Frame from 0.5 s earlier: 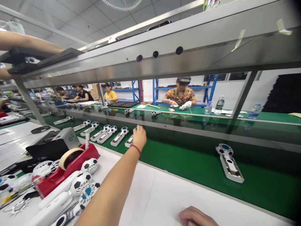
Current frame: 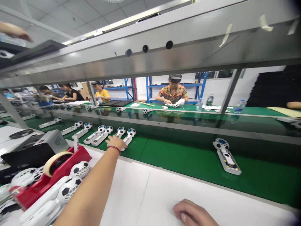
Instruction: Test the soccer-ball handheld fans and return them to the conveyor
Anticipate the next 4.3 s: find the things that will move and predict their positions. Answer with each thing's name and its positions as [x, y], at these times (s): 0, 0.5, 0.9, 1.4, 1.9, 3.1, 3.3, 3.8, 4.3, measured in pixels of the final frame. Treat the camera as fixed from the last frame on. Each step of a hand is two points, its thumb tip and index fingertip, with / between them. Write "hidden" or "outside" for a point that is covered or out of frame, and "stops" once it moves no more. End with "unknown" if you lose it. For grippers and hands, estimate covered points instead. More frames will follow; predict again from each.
soccer-ball handheld fan: [118, 136] [143, 140] [201, 148] [192, 171] [183, 170] stops
soccer-ball handheld fan: [127, 139] [146, 136] [215, 167] [210, 174] [206, 176] [202, 178] stops
left hand: [127, 144]/[122, 141] [143, 141]/[144, 144] [199, 189]/[188, 165] [177, 152]/[178, 153] [175, 154]/[174, 152] [184, 178]/[179, 166] [183, 178]/[179, 166] [182, 179]/[178, 165] [182, 180]/[176, 164]

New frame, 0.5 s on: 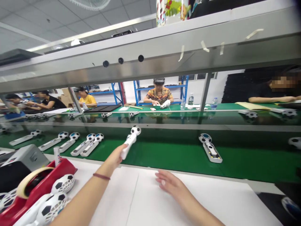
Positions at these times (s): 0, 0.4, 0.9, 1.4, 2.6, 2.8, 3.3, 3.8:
soccer-ball handheld fan: [129, 143] [170, 144] [164, 164] [161, 165] [165, 166] stops
soccer-ball handheld fan: [132, 139] [184, 158] [179, 164] [180, 167] [180, 170] stops
left hand: [130, 144]/[132, 147] [176, 179]/[168, 161] [157, 150]/[160, 151] [157, 153]/[158, 151] [166, 173]/[164, 163] stops
right hand: [162, 177]/[158, 170] [179, 152]/[173, 143] [176, 151]/[169, 150] [180, 154]/[173, 152] [178, 182]/[174, 164] stops

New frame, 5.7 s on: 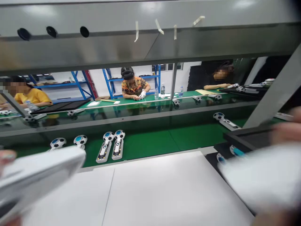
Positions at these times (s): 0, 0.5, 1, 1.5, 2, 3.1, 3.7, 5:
soccer-ball handheld fan: hidden hidden [134, 130] [153, 132] stops
soccer-ball handheld fan: hidden hidden [200, 120] [176, 135] [219, 126] stops
soccer-ball handheld fan: [105, 147] [105, 147] [105, 147] [105, 147] [129, 144] [131, 164] stops
soccer-ball handheld fan: [118, 144] [118, 144] [118, 144] [118, 144] [139, 142] [152, 161] [151, 161] [150, 162]

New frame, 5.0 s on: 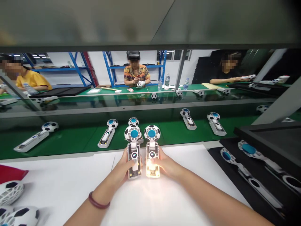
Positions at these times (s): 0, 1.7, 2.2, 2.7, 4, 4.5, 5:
soccer-ball handheld fan: [134, 153] [102, 151] hidden hidden [119, 131] stops
soccer-ball handheld fan: [152, 151] [176, 149] [200, 123] [218, 104] [219, 121] stops
soccer-ball handheld fan: [134, 124] [134, 124] [134, 124] [134, 124] hidden hidden [156, 152]
soccer-ball handheld fan: [108, 133] [108, 133] [108, 133] [108, 133] [139, 162] [137, 163] [130, 156]
left hand: [139, 159]/[136, 149] [111, 151]/[115, 137] unknown
right hand: [150, 160]/[149, 146] [170, 149]/[161, 139] unknown

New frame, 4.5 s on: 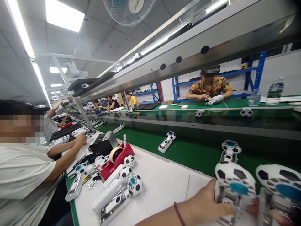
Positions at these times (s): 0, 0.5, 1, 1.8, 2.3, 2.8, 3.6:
soccer-ball handheld fan: [233, 195] [219, 181] [217, 182] stops
left hand: [244, 221]/[227, 184] [233, 203]/[222, 178] [229, 197]/[220, 179] [226, 195]/[218, 177] [225, 195]/[218, 177] [225, 194]/[220, 178] [227, 199]/[217, 176]

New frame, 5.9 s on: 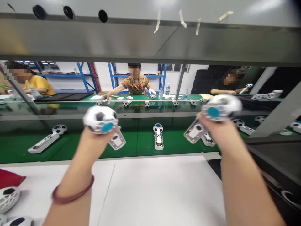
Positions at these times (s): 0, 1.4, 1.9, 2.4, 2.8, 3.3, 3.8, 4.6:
soccer-ball handheld fan: [209, 119] [208, 128] stops
soccer-ball handheld fan: [107, 127] [170, 133] stops
soccer-ball handheld fan: [159, 136] [183, 119] [195, 119] [172, 134] [155, 154] stops
soccer-ball handheld fan: [47, 139] [67, 138] [92, 123] [127, 146] [137, 159] [139, 161] [137, 157] [138, 157]
left hand: [122, 131]/[119, 124] [69, 140]/[61, 142] [93, 131]/[96, 127] [125, 129]/[131, 134] [141, 159]/[137, 153] [144, 167]/[140, 154] [140, 162]/[136, 148] [141, 161]/[135, 147]
right hand: [191, 119]/[194, 117] [171, 123]/[176, 118] [190, 109]/[189, 108] [168, 130]/[168, 117] [152, 163]/[152, 148] [155, 164]/[154, 151] [155, 165]/[154, 150] [153, 164]/[152, 150]

